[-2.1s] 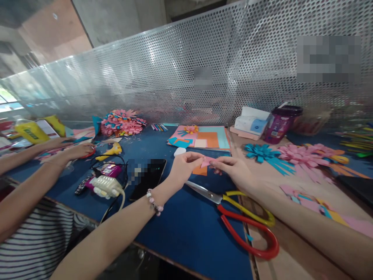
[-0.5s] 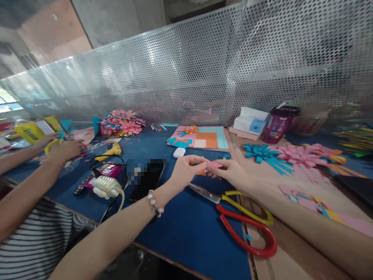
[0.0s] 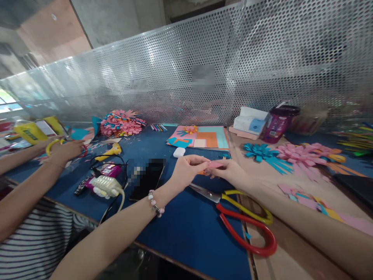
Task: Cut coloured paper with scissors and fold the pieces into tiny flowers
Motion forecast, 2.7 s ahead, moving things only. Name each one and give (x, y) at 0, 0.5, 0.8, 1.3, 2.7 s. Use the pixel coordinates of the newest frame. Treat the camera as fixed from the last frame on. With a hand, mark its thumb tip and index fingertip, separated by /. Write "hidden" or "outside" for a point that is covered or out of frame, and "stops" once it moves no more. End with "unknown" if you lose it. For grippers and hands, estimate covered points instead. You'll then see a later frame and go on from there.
small pink paper piece: (214, 165) (214, 164) (214, 165) (213, 164) (204, 156)
left hand: (210, 164)/(211, 162) (210, 163)/(210, 161) (211, 163)/(210, 162) (208, 161)/(208, 161) (202, 159)/(201, 158)
right hand: (207, 170)/(206, 173) (207, 170)/(205, 172) (207, 172)/(207, 176) (206, 171)/(207, 176) (214, 157)/(215, 163)

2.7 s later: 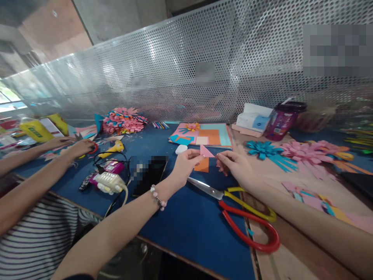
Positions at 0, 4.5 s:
right hand: (217, 154)/(218, 160) (230, 192)/(236, 193)

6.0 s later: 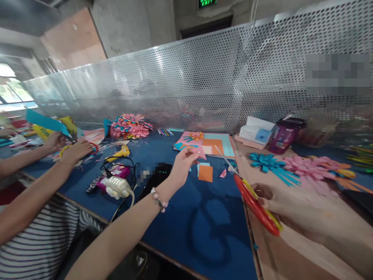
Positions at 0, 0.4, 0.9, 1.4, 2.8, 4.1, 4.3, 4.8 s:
small pink paper piece: (200, 152) (208, 165) (212, 171) (218, 179) (220, 183) stops
large scissors with red and yellow handles: hidden hidden (264, 200) (261, 212) (261, 213) stops
left hand: (199, 153)/(197, 150) (208, 158)/(208, 151) (211, 165)/(209, 147) (215, 170)/(209, 146) (216, 173)/(211, 148) stops

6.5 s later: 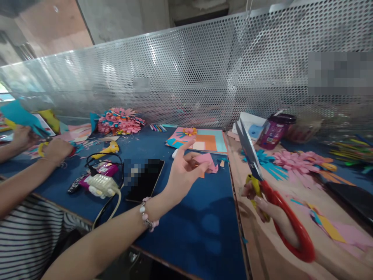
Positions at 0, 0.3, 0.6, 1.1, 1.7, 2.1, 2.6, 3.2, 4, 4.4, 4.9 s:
small pink paper piece: (205, 162) (204, 162) (203, 160) (210, 165) (218, 177) (218, 179) (218, 176) (218, 175) (220, 176) stops
large scissors with red and yellow handles: (262, 187) (260, 189) (255, 192) (237, 206) stops
left hand: (207, 164)/(196, 141) (206, 163)/(198, 143) (204, 161)/(201, 148) (206, 160)/(209, 161) (218, 173)/(222, 171) (220, 179)/(220, 169) (216, 176)/(218, 170) (216, 175)/(217, 165) (220, 180)/(218, 175) (221, 179)/(219, 176) (221, 178)/(222, 175)
right hand: (250, 187)/(244, 178) (247, 189)/(242, 182) (244, 194)/(256, 202) (233, 210)/(241, 205) (236, 186)/(232, 183) (227, 180)/(224, 184) (230, 173)/(226, 177) (225, 182)/(217, 177) (226, 178)/(227, 177) (227, 177)/(225, 173) (227, 177)/(224, 173)

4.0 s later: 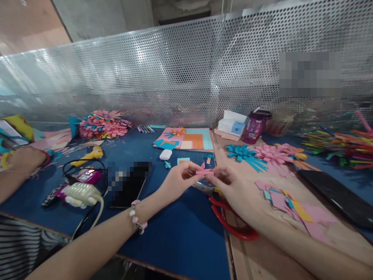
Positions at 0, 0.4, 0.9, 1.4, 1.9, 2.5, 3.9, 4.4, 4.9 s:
small pink paper piece: (204, 173) (204, 173) (204, 174) (204, 174) (204, 175) (204, 176) (203, 179) (203, 182) (205, 183)
left hand: (203, 177)/(202, 172) (204, 176)/(203, 173) (204, 175)/(206, 172) (204, 175)/(205, 173) (202, 174)/(204, 173) (203, 175)/(203, 173) (201, 177)/(202, 177) (200, 180)/(202, 181) (200, 180)/(202, 182)
right hand: (209, 174)/(210, 174) (210, 174)/(209, 170) (209, 173)/(208, 170) (209, 173)/(207, 172) (210, 172)/(207, 172) (210, 173)/(207, 172) (209, 176)/(205, 179) (205, 182)/(203, 180) (202, 184)/(201, 189)

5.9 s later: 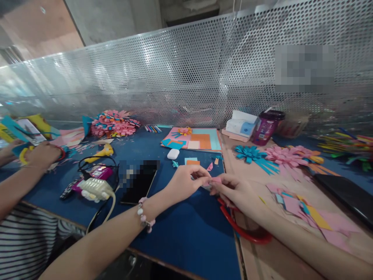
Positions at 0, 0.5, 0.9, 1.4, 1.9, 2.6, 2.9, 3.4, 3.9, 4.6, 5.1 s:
small pink paper piece: (214, 181) (215, 182) (214, 180) (213, 180) (216, 182) (217, 179) (211, 173) (211, 174) (211, 176) (209, 177) (213, 170)
left hand: (209, 179)/(211, 181) (210, 180)/(211, 182) (209, 178)/(211, 180) (210, 178)/(209, 180) (213, 180)/(212, 181) (212, 178)/(212, 178) (207, 170)/(209, 173) (208, 172)/(212, 174) (213, 182)/(213, 180) (207, 176)/(208, 175) (213, 178)/(212, 169)
right hand: (211, 181)/(214, 192) (211, 183)/(214, 195) (212, 179)/(211, 192) (211, 181)/(207, 190) (209, 184)/(206, 193) (209, 183)/(209, 194) (214, 177)/(214, 190) (215, 178)/(217, 191) (212, 180)/(214, 184) (219, 182)/(212, 171) (219, 177)/(213, 176)

